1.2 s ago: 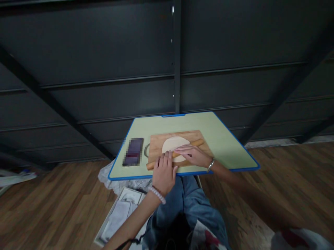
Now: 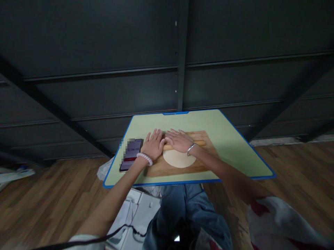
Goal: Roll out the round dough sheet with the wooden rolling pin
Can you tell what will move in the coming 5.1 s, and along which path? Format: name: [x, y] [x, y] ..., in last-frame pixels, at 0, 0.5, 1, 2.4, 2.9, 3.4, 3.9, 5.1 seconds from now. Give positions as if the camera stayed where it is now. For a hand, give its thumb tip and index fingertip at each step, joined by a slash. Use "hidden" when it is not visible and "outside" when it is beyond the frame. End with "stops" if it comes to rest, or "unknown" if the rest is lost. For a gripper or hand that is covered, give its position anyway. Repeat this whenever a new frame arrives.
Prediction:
wooden rolling pin: [174, 147] [174, 149] [174, 162] [186, 144] [188, 142] [184, 147] [183, 157] [182, 141]
left hand: [164, 140]/[162, 132] [162, 144]/[162, 135] [162, 164]/[159, 150] [190, 128]/[189, 125] [193, 127]/[193, 121] [181, 140]/[180, 133] [179, 159]/[179, 146] [177, 135]/[175, 129]
right hand: [167, 140]/[165, 138] [167, 146]/[168, 140] [176, 171]/[171, 158] [193, 150]/[194, 141] [196, 145]/[196, 138] [194, 153]/[193, 144] [200, 174]/[197, 158] [188, 128]/[187, 125]

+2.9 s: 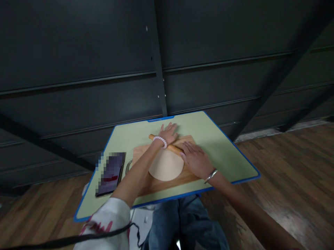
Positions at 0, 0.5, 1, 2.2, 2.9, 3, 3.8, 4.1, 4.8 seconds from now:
wooden rolling pin: [174, 149] [170, 155] [168, 168] [169, 148] [167, 158] [167, 160] [164, 170] [161, 171] [158, 177]
left hand: [178, 132]/[178, 126] [166, 149]/[165, 140] [164, 171]/[164, 156] [162, 143]/[160, 136] [159, 150]/[161, 143] [159, 152]/[161, 144] [155, 162]/[160, 156] [155, 168]/[158, 162] [154, 180]/[152, 176]
right hand: [181, 153]/[181, 144] [180, 162]/[179, 151] [187, 185]/[182, 168] [173, 134]/[173, 131] [177, 158]/[178, 146] [178, 164]/[179, 151] [183, 187]/[174, 175] [184, 186]/[173, 177] [180, 182]/[174, 174]

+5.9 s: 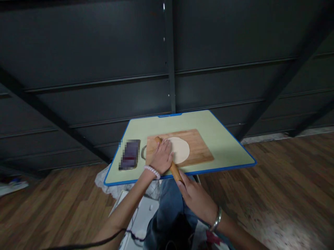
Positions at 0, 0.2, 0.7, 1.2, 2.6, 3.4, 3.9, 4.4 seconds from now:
wooden rolling pin: [172, 166] [174, 167] [184, 163] [189, 160] [172, 162] [177, 151] [174, 137] [174, 140]
left hand: [172, 153]/[171, 143] [179, 150]/[178, 143] [202, 148]/[198, 140] [215, 149]/[214, 143] [159, 150]/[162, 145] [168, 157]/[162, 147] [165, 131]/[161, 130] [167, 135]/[163, 127]
right hand: [179, 182]/[176, 171] [183, 177]/[177, 181] [187, 175]/[184, 181] [195, 172]/[188, 178] [181, 184]/[180, 178] [187, 154]/[182, 143] [175, 127]/[175, 123] [178, 131]/[178, 127]

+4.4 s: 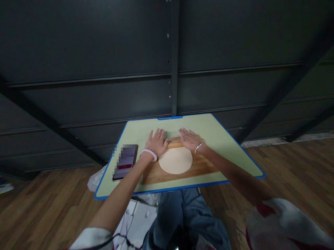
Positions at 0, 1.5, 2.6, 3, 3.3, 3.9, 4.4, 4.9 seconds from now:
wooden rolling pin: [175, 145] [184, 155] [183, 153] [183, 163] [175, 166] [166, 151] [163, 151] [174, 160]
left hand: [168, 140]/[164, 131] [184, 149]/[181, 139] [181, 147]/[182, 143] [180, 174]/[174, 159] [181, 176]/[171, 160] [162, 153]/[153, 145] [160, 149]/[149, 144] [174, 167]/[166, 154]
right hand: [179, 136]/[179, 131] [188, 165]/[192, 152] [190, 160]/[192, 148] [188, 172]/[184, 158] [182, 159]/[176, 150] [162, 141]/[159, 138] [157, 139]/[157, 134] [181, 153]/[178, 146]

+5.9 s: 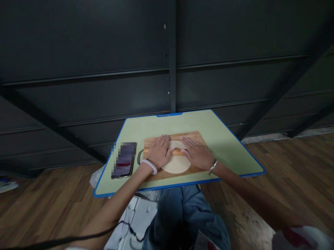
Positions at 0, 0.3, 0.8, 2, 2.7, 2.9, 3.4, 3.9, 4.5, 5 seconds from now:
wooden rolling pin: [175, 151] [176, 144] [176, 150] [170, 169] [189, 158] [201, 173] [229, 210] [225, 213] [230, 212] [235, 212]
round dough sheet: [175, 157] [175, 157] [175, 157] [175, 157] [175, 157] [175, 157] [175, 157] [175, 157] [175, 154] [189, 153]
left hand: [173, 148]/[169, 138] [174, 137]/[175, 130] [173, 148]/[176, 141] [162, 166]/[164, 166] [180, 177]/[179, 158] [186, 172]/[183, 153] [183, 166]/[181, 153] [185, 162]/[184, 151] [178, 159]/[187, 154] [180, 140]/[180, 139]
right hand: [181, 151]/[180, 141] [180, 133]/[180, 128] [180, 149]/[177, 141] [177, 175]/[170, 168] [202, 178]/[198, 164] [215, 196]/[208, 181] [237, 219]/[226, 202] [233, 222]/[222, 206] [239, 223]/[228, 205] [245, 224]/[232, 206]

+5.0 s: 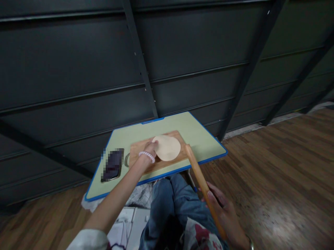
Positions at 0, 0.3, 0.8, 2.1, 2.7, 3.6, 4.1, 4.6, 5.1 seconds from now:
wooden rolling pin: [204, 185] [202, 182] [168, 161] [159, 140] [160, 148] [162, 152] [169, 148] [173, 148] [164, 152]
round dough sheet: [167, 148] [156, 150] stops
left hand: [160, 139]/[160, 138] [148, 146]/[149, 145] [132, 149]/[134, 142] [149, 130]/[148, 136] [151, 143]/[151, 141] [159, 143]/[157, 136] [172, 134]/[172, 133] [177, 133]/[177, 127] [161, 143]/[163, 135]
right hand: [208, 191]/[203, 183] [207, 188]/[203, 180] [177, 166]/[170, 158] [156, 128]/[157, 128] [164, 146]/[164, 140] [167, 168]/[168, 154] [174, 159]/[173, 147] [179, 155]/[177, 146] [166, 165]/[166, 153]

